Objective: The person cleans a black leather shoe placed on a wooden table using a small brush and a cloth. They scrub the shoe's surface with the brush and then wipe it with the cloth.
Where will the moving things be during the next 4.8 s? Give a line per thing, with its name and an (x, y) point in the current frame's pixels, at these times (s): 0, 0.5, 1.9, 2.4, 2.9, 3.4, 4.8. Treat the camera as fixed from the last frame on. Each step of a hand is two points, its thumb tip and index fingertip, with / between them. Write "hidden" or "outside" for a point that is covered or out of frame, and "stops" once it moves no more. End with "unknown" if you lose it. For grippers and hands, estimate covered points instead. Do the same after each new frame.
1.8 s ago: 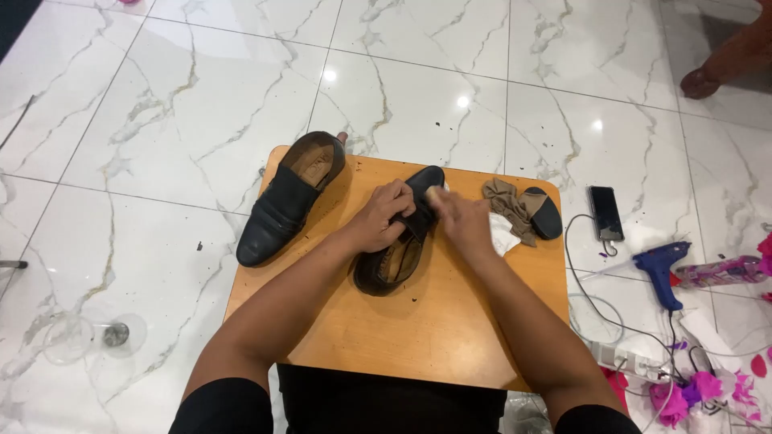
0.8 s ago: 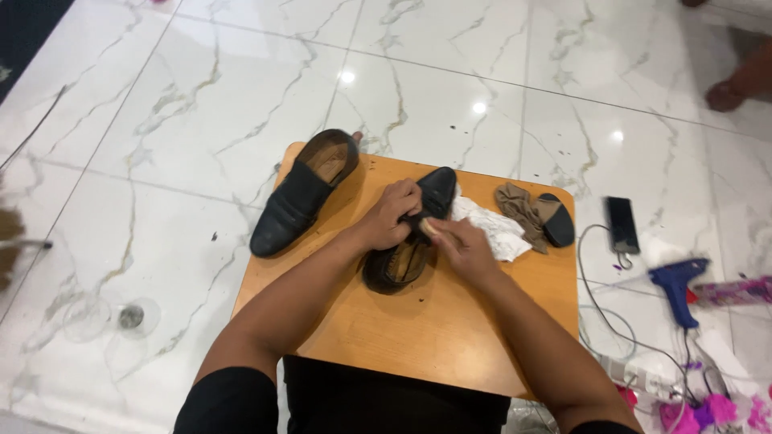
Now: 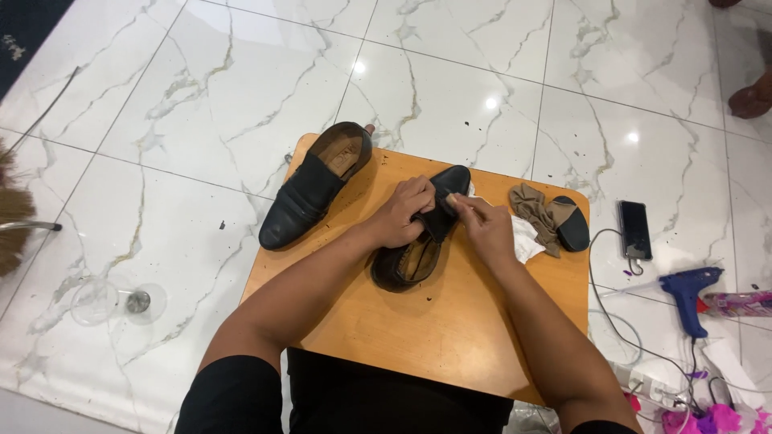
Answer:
small wooden shoe brush: (454, 201) (426, 228) (451, 201) (432, 215) (440, 215) (455, 198) (458, 197)
left hand: (415, 218)/(417, 214) (432, 216)/(414, 210) (414, 219)/(426, 205) stops
right hand: (454, 209)/(451, 202) (432, 240)/(433, 225) (457, 202)/(447, 199) (442, 225)/(431, 216) (439, 210)/(439, 241) (460, 209)/(452, 200) (462, 206)/(455, 197)

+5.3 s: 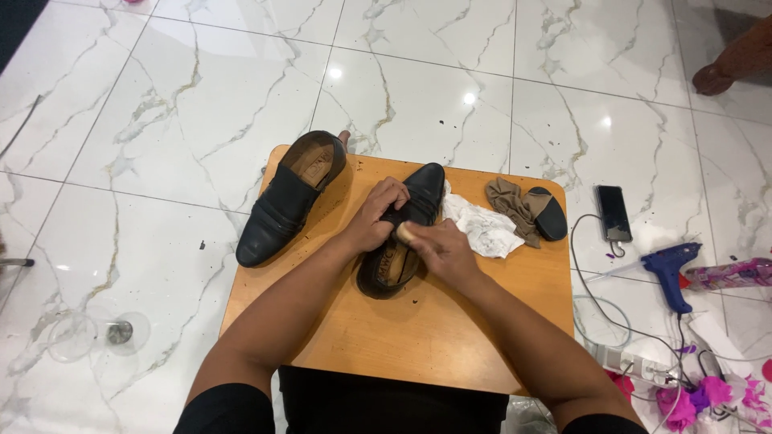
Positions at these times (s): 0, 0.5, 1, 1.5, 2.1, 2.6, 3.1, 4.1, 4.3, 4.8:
small wooden shoe brush: (407, 231) (424, 207) (413, 219) (425, 203) (427, 202) (411, 225) (431, 202) (427, 203) (425, 208) (415, 232)
right hand: (413, 241)/(407, 228) (431, 210)/(422, 204) (421, 225)/(414, 214) (432, 213)/(426, 203) (431, 208)/(425, 199) (419, 233)/(413, 223) (439, 207)/(428, 201) (436, 210)/(427, 205) (420, 213)/(418, 211) (425, 239)/(419, 227)

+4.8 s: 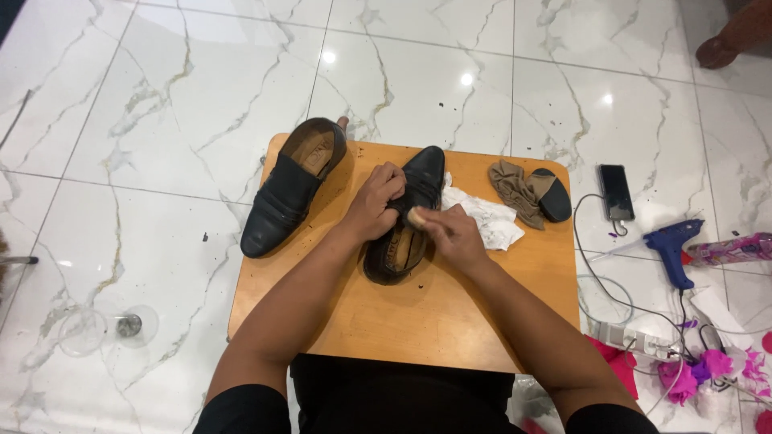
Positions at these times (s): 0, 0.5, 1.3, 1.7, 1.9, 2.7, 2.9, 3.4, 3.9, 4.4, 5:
small wooden shoe brush: (416, 217) (430, 189) (428, 183) (420, 193) (426, 185) (403, 212) (405, 204) (415, 189) (419, 188) (397, 212) (412, 190)
left hand: (389, 207)/(390, 204) (390, 213)/(390, 206) (389, 210)/(393, 202) (387, 210)/(389, 202) (385, 209)/(393, 200) (396, 209)/(395, 188) (394, 216)/(402, 188) (389, 212)/(402, 182) (386, 212)/(403, 180) stops
right hand: (426, 224)/(420, 212) (439, 187)/(426, 186) (441, 187)/(426, 181) (428, 199)/(412, 196) (436, 188)/(422, 182) (416, 215)/(404, 210) (410, 213)/(402, 203) (425, 195)/(413, 188) (432, 189)/(421, 186) (408, 212)/(397, 210) (419, 198)/(407, 193)

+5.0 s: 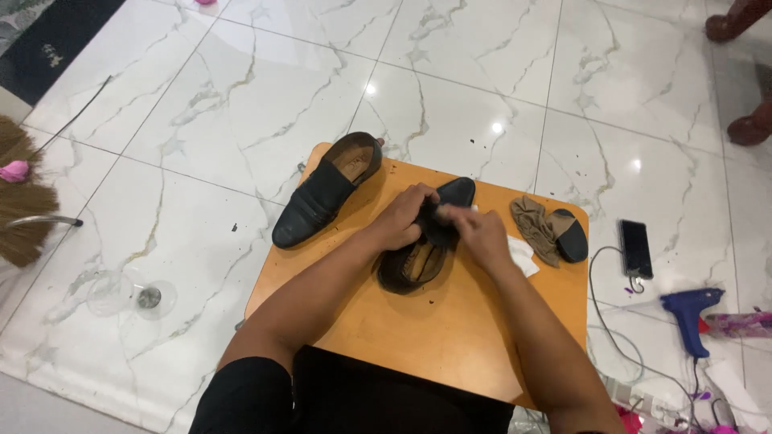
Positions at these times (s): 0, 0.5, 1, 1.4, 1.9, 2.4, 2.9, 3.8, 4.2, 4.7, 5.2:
small wooden shoe brush: (444, 213) (439, 217) (427, 236) (440, 217) (444, 225) (446, 225) (447, 230) (434, 231) (425, 218) (426, 217) (432, 241)
left hand: (411, 222)/(436, 198) (411, 227)/(433, 197) (416, 232)/(440, 191) (416, 234)/(442, 195) (425, 239)/(444, 200) (425, 235)/(444, 197) (422, 238)/(442, 199) (418, 239)/(439, 187) (418, 238)/(430, 174) (417, 242)/(427, 176) (419, 237)/(432, 180)
right hand: (449, 221)/(439, 215) (439, 221)/(432, 217) (441, 237)/(427, 232) (451, 221)/(444, 216) (447, 226)/(448, 226) (446, 225)/(449, 224) (450, 231)/(452, 227) (436, 231)/(431, 227) (430, 223)/(424, 215) (433, 224)/(426, 215) (439, 250)/(430, 238)

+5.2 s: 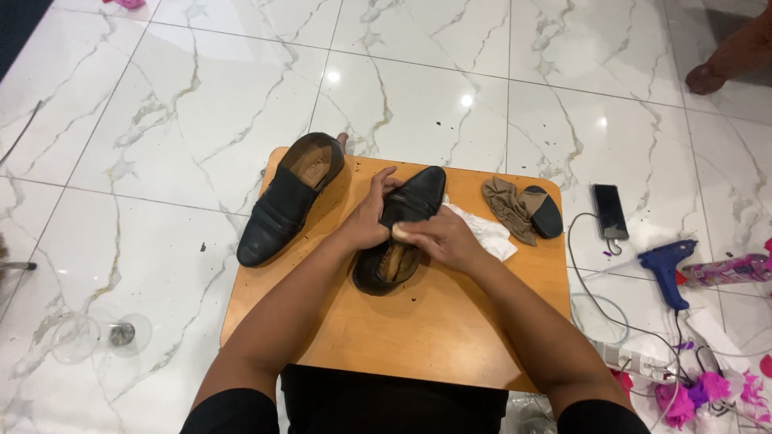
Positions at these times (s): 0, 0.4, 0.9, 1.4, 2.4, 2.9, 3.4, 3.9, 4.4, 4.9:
small wooden shoe brush: (401, 230) (407, 222) (399, 220) (411, 200) (396, 231) (417, 196) (403, 232) (416, 195) (398, 244) (425, 193)
left hand: (388, 228)/(394, 167) (384, 226)/(408, 190) (388, 223)/(407, 197) (380, 227)/(404, 194) (384, 226)/(405, 191) (384, 224)/(406, 192) (385, 222)/(407, 192) (382, 226)/(406, 194) (387, 224)/(410, 192) (384, 222)/(404, 187)
right hand: (408, 239)/(398, 228) (412, 231)/(407, 228) (403, 229)/(398, 221) (416, 208)/(408, 205) (403, 240)/(395, 226) (420, 197)/(417, 197) (412, 239)/(401, 236) (419, 196)/(413, 198) (405, 239)/(397, 238) (427, 196)/(424, 191)

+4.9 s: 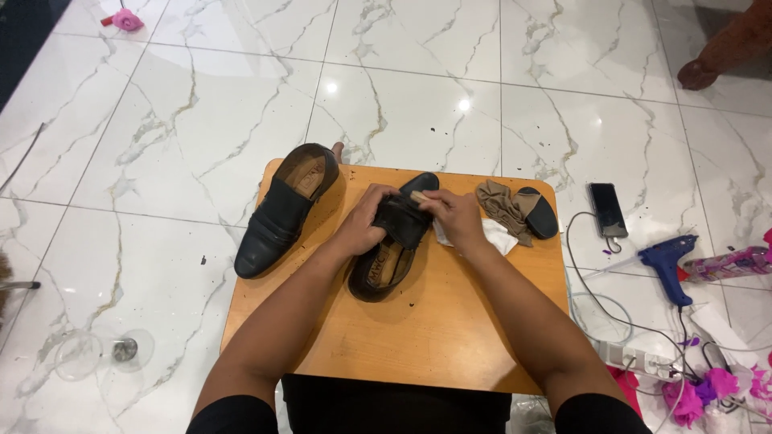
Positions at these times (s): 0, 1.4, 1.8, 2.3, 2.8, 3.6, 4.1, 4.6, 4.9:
small wooden shoe brush: (419, 198) (400, 217) (396, 246) (417, 218) (384, 236) (411, 205) (385, 246) (416, 212) (412, 214)
left hand: (379, 229)/(398, 193) (379, 232)/(401, 203) (381, 244)/(402, 215) (380, 247)/(406, 215) (368, 241)/(390, 201) (374, 233)/(396, 197) (385, 227)/(395, 199) (379, 241)/(400, 206) (376, 243)/(402, 204)
right hand: (421, 201)/(418, 196) (397, 221)/(398, 220) (402, 252)/(403, 242) (423, 220)/(422, 220) (393, 243)/(391, 231) (412, 214)/(413, 210) (392, 249)/(391, 243) (423, 219)/(421, 217) (418, 215)/(418, 216)

